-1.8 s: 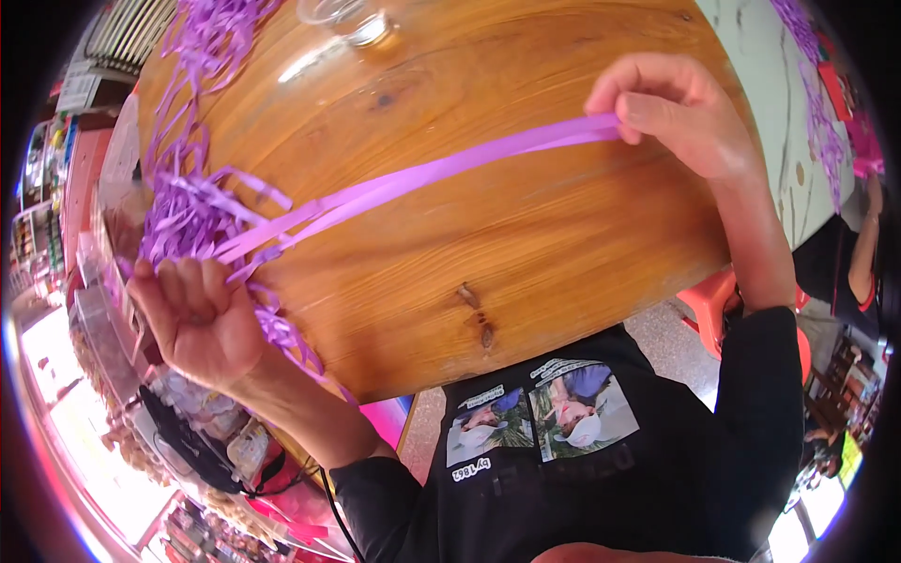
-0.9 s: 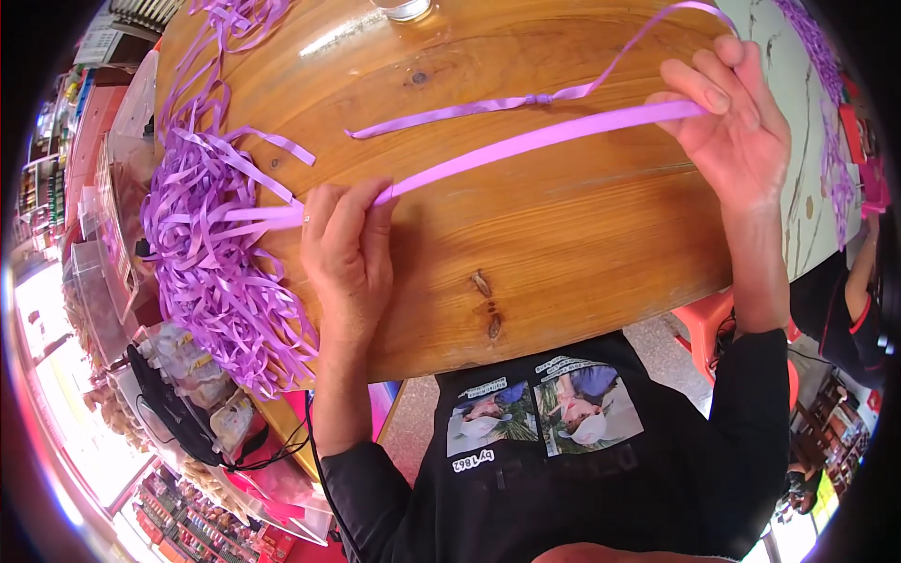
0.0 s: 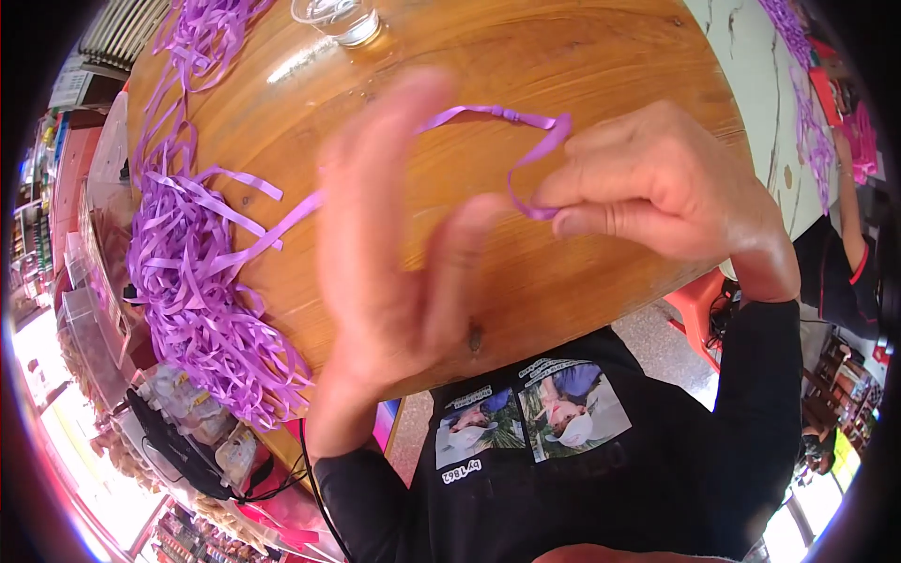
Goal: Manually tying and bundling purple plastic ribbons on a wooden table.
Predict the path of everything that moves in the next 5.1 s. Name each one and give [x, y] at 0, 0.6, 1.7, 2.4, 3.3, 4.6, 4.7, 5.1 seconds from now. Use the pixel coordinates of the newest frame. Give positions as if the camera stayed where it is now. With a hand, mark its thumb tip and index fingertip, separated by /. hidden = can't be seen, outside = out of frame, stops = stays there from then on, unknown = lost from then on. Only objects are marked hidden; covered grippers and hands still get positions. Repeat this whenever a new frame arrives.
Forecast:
purple ribbon with knot-like bead: [552, 134] [424, 158] [390, 171] [423, 176] [442, 168] [446, 166] [446, 168] [461, 162]
left hand: [475, 193]/[431, 92] [339, 207]/[330, 184] [463, 173]/[464, 168] [457, 175]/[454, 162] [473, 174]/[468, 159] [462, 166]/[459, 158] [462, 167]/[459, 159] [472, 175]/[463, 159]
right hand: [570, 216]/[555, 191] [582, 138]/[557, 129] [539, 141]/[519, 101] [520, 181]/[509, 169] [500, 167]/[474, 140] [510, 161]/[496, 133] [509, 162]/[498, 137] [503, 166]/[495, 154]

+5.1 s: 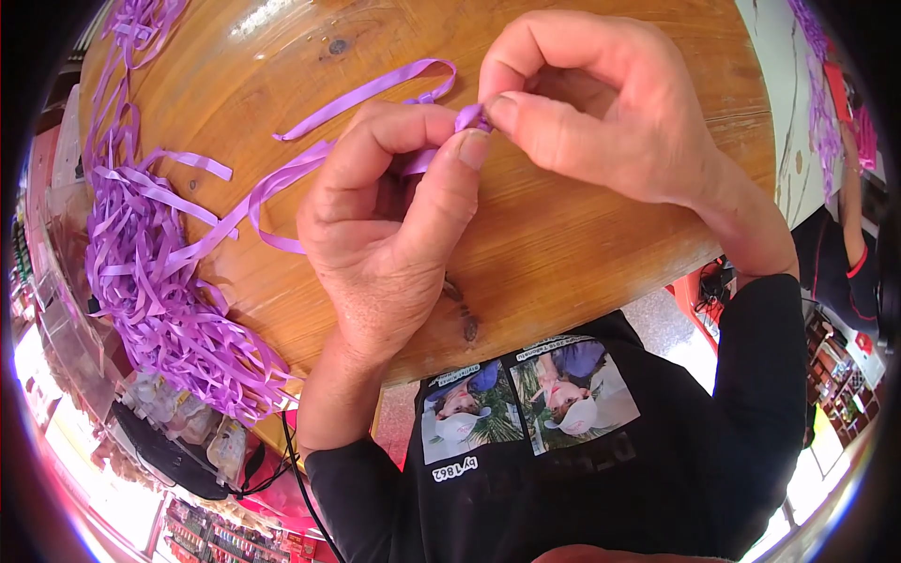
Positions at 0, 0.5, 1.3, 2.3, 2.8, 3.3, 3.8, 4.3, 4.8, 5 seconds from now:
purple ribbon with knot-like bead: [453, 129] [459, 128] [434, 112] [455, 115] [438, 125] [431, 119] [437, 124] [451, 114] [497, 36] [490, 33]
left hand: [468, 145]/[455, 124] [465, 169]/[447, 132] [427, 144]/[444, 106] [457, 148]/[466, 116] [472, 159]/[467, 131] [445, 155]/[453, 128] [453, 164]/[453, 147] [430, 165]/[422, 133] [310, 191]/[293, 169] [287, 205]/[275, 185]
right hand: [519, 139]/[509, 121] [502, 136]/[491, 127] [494, 116]/[471, 94] [525, 136]/[501, 108] [525, 118]/[512, 110] [500, 113]/[470, 113] [578, 138]/[541, 80] unknown

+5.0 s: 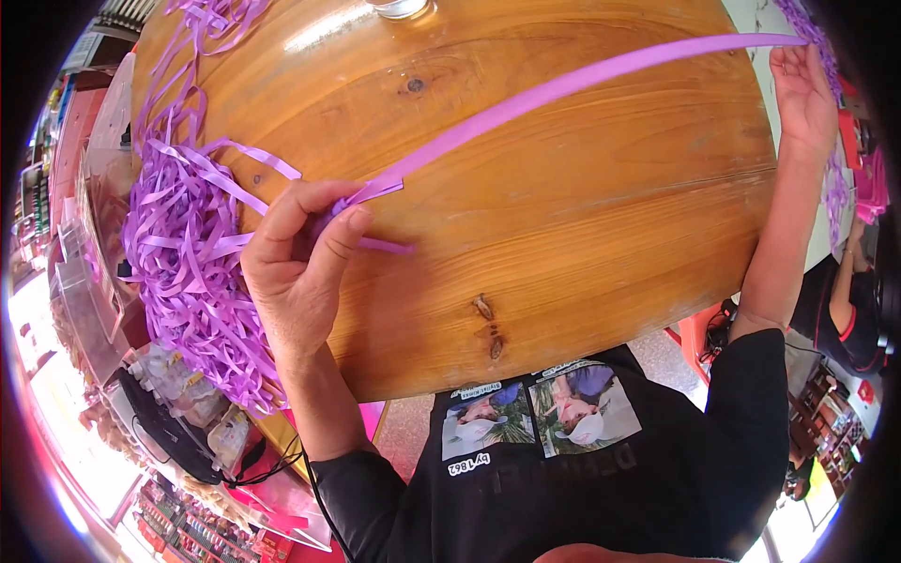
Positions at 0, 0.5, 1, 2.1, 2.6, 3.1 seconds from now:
purple ribbon with knot-like bead: [549, 91] [474, 174] [464, 225] [513, 116] [468, 198] [460, 223]
left hand: [359, 212]/[350, 192] [403, 230]/[393, 213] [328, 272]/[329, 269] [129, 301]/[140, 303] [246, 230]/[279, 195] [380, 239]/[411, 225]
right hand: [808, 49]/[803, 43] [564, 173]/[538, 89] [526, 230]/[513, 203] [789, 94]/[772, 60] [766, 63]/[736, 13] [539, 196]/[508, 142]

